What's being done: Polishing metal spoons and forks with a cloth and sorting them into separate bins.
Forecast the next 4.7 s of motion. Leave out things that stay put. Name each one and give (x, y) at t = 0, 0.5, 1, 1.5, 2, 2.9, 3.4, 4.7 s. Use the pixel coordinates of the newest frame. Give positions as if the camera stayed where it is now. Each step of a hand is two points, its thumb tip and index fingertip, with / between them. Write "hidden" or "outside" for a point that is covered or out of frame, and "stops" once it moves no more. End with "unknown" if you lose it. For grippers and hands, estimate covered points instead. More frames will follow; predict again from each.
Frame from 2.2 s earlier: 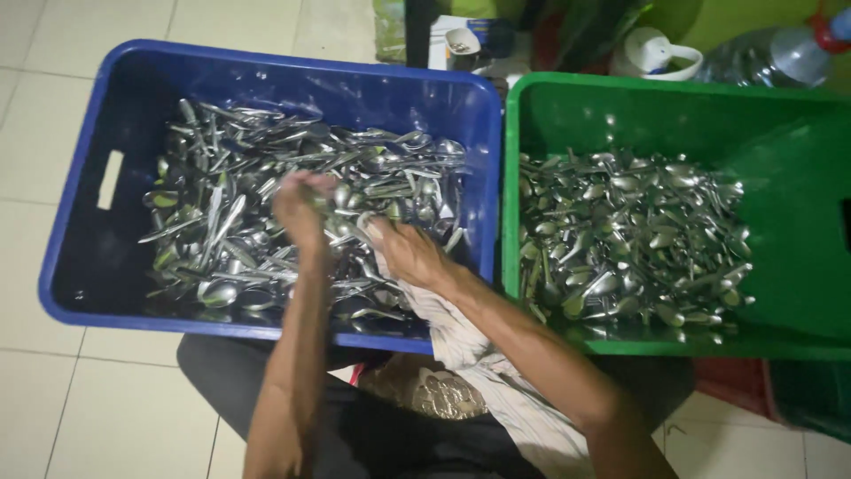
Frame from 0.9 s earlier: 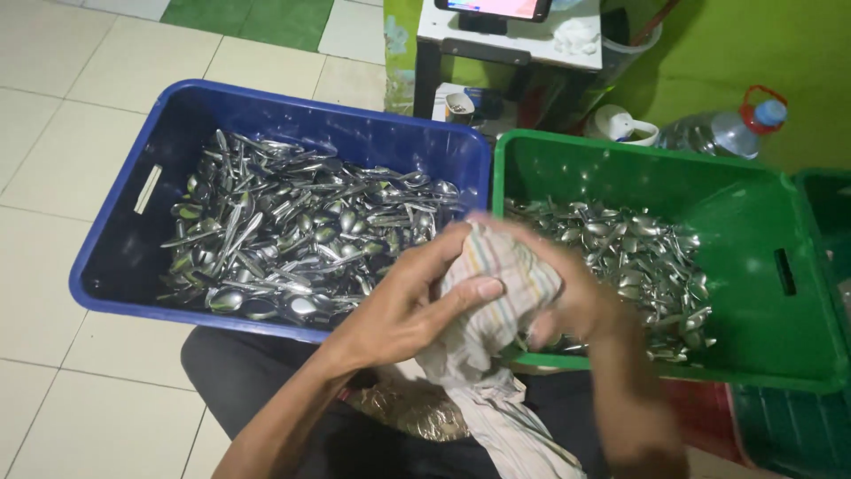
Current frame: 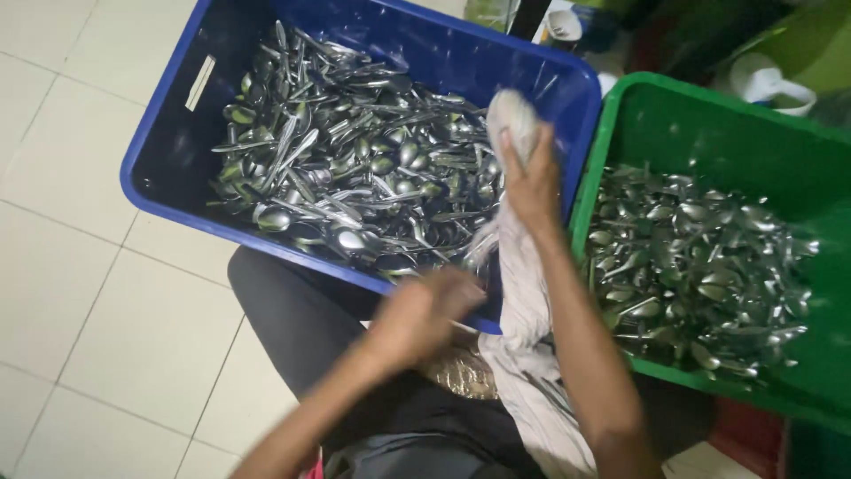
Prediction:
white striped cloth: (521, 286) (519, 305) (520, 310) (510, 308) (520, 336) (523, 322) (527, 337) (507, 276)
metal spoon: hidden hidden hidden (452, 140) (460, 172) (461, 150) (457, 162) (420, 115)
left hand: (472, 294)/(472, 289) (305, 138)/(303, 141) (346, 211)/(343, 185) (432, 176)/(433, 193) (449, 187)/(455, 208) (440, 184)/(447, 193) (449, 189)/(450, 200) (417, 166)/(426, 178)
right hand: (497, 135)/(527, 122) (495, 160)/(507, 146) (497, 159)/(507, 153) (519, 158)/(528, 141) (490, 149)/(488, 136) (531, 133)/(540, 108) (458, 173)/(451, 148) (511, 144)/(500, 153)

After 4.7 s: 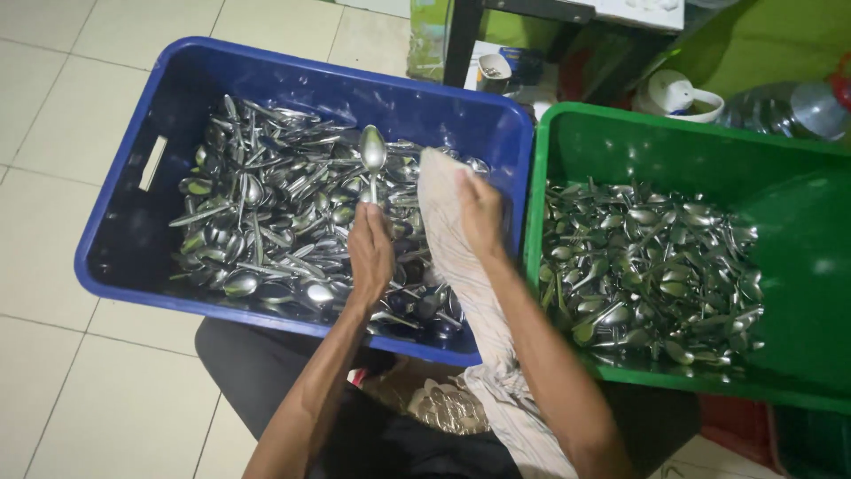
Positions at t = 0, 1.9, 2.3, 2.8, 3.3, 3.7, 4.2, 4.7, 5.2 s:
white striped cloth: (476, 299) (495, 349) (473, 332) (475, 328) (475, 329) (471, 328) (495, 346) (496, 350) (490, 333)
metal spoon: (372, 162) (492, 163) (413, 201) (388, 209) (374, 204) (355, 160) (420, 212) (421, 201) (434, 212)
left hand: (376, 209)/(387, 218) (513, 258)/(474, 235) (419, 178)/(412, 175) (374, 155)/(394, 186) (337, 151)/(364, 162) (360, 180)/(372, 181) (417, 218)/(427, 234) (413, 223)/(420, 230) (426, 232)/(439, 224)
right hand: (460, 178)/(452, 186) (492, 188)/(486, 172) (414, 236)/(417, 250) (412, 240)/(421, 265) (414, 239)/(419, 264) (423, 232)/(422, 249) (428, 194)/(436, 188) (428, 192)/(424, 185) (443, 185)/(453, 175)

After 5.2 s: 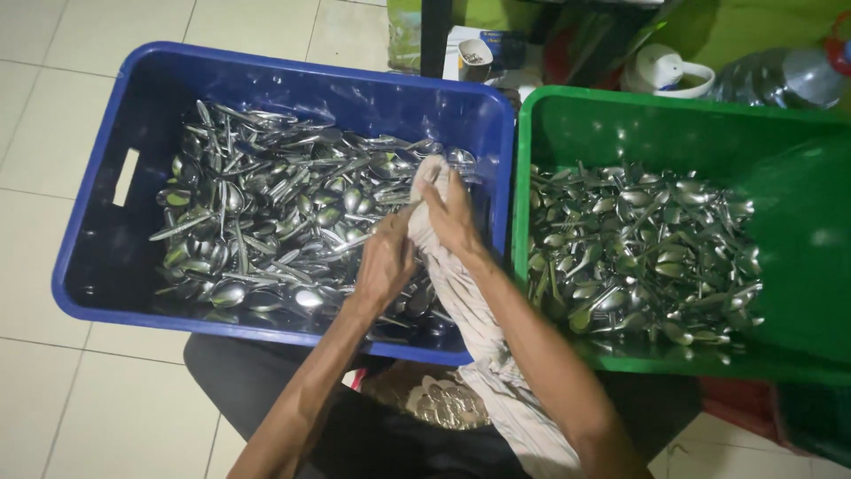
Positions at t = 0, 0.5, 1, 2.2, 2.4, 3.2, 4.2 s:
white striped cloth: (479, 326) (466, 327) (488, 362) (464, 337) (473, 339) (470, 339) (474, 354)
metal spoon: (415, 206) (397, 253) (384, 198) (323, 179) (376, 188) (400, 202) hidden
left hand: (408, 228)/(420, 219) (384, 184)/(408, 175) (360, 176)/(386, 171) (346, 194)/(359, 191) (372, 207)/(386, 218) (400, 222)/(411, 214) (359, 193)/(381, 181)
right hand: (422, 178)/(433, 167) (396, 201)/(401, 187) (386, 222)/(384, 210) (398, 236)/(389, 239) (411, 202)/(406, 187) (415, 180)/(419, 183) (382, 211)/(374, 192)

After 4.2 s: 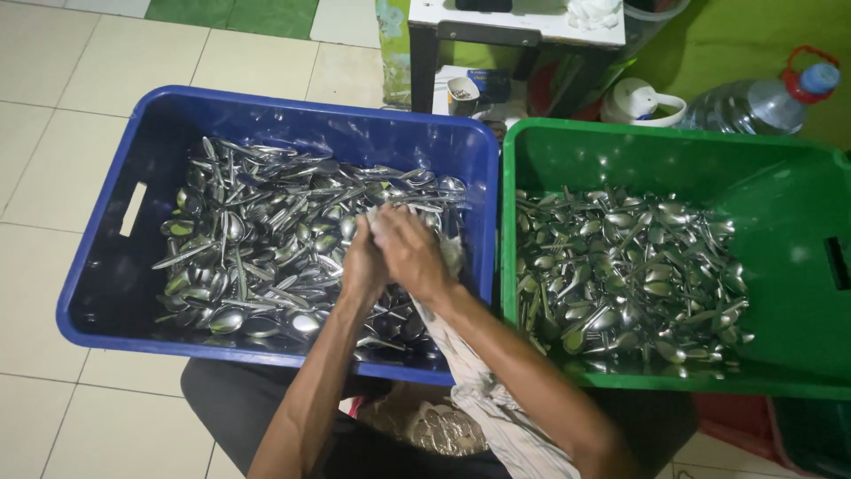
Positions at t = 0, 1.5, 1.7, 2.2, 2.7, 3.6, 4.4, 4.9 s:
white striped cloth: (472, 373) (465, 366) (459, 361) (458, 358) (450, 335) (465, 336) (456, 323) (456, 322)
metal spoon: hidden (374, 238) (396, 236) (365, 241) hidden hidden hidden hidden
left hand: (359, 219)/(381, 206) (376, 243)/(399, 253) (387, 257)/(401, 247) (361, 246)/(346, 216) (402, 233)/(375, 219) (372, 275)/(373, 275) (343, 210)/(336, 206) (337, 218)/(328, 211)
right hand: (382, 235)/(373, 218) (404, 241)/(400, 221) (414, 223)/(411, 216) (406, 234)/(401, 237) (420, 223)/(420, 210) (439, 208)/(451, 184) (427, 209)/(434, 185) (431, 212)/(436, 191)

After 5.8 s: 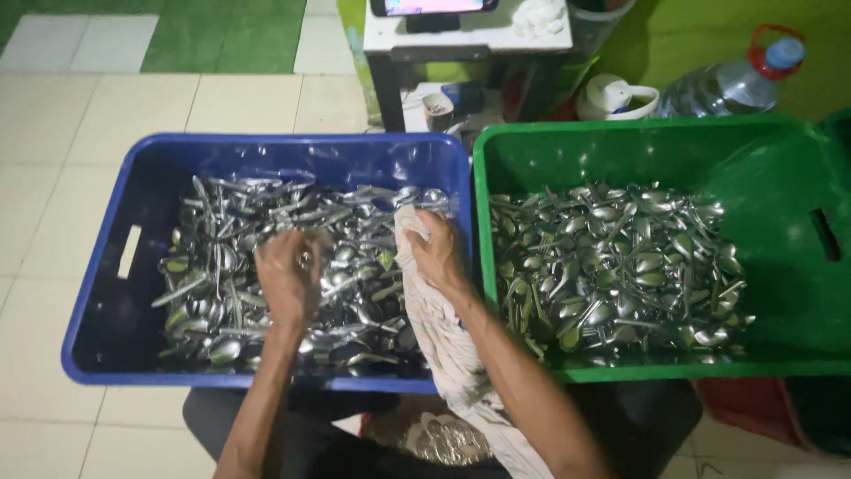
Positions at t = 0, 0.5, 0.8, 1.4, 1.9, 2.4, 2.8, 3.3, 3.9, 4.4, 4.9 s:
metal spoon: (306, 257) (351, 241) (368, 254) (354, 250) (348, 250) (359, 255) (362, 257) (393, 190) (393, 190) (350, 217) (364, 231)
left hand: (325, 242)/(323, 245) (347, 226)/(344, 235) (359, 238)/(355, 248) (342, 232)/(344, 245) (340, 230)/(340, 243) (352, 233)/(352, 245) (353, 233)/(350, 252) (402, 288)/(401, 283) (396, 286)/(395, 266) (364, 236)/(385, 236) (356, 253)/(376, 263)
right hand: (409, 234)/(414, 216) (392, 249)/(383, 242) (377, 267)/(381, 259) (379, 274)/(390, 285) (366, 275)/(376, 271) (382, 261)/(373, 268) (374, 277)/(379, 279) (400, 222)/(398, 226) (407, 227)/(403, 233) (383, 254)/(384, 260) (402, 228)/(404, 214)

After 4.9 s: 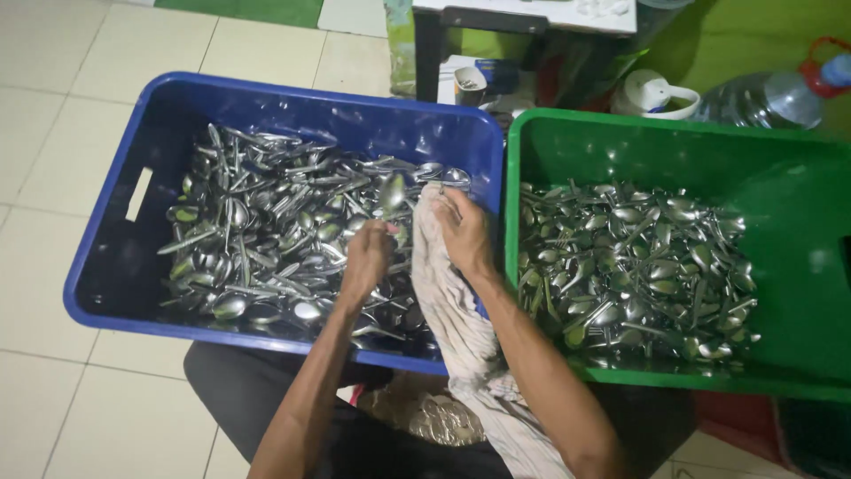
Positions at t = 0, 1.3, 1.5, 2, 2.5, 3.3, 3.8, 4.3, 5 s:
metal spoon: (390, 204) (402, 215) (401, 225) (410, 217) (404, 225) (405, 199) (390, 209) (370, 223) (393, 194)
left hand: (380, 225)/(398, 238) (395, 233)/(405, 245) (394, 233)/(404, 242) (399, 236)/(404, 247) (401, 236)/(403, 247) (394, 219)/(388, 233) (377, 190)/(397, 195) (348, 187)/(373, 196) (381, 211)/(399, 231)
right hand: (432, 205)/(434, 190) (419, 190)/(412, 185) (434, 193)/(428, 189) (440, 185)/(437, 183) (409, 199)/(410, 193) (409, 218)/(412, 219) (396, 228)/(394, 222) (398, 254)/(399, 267) (427, 206)/(430, 196)

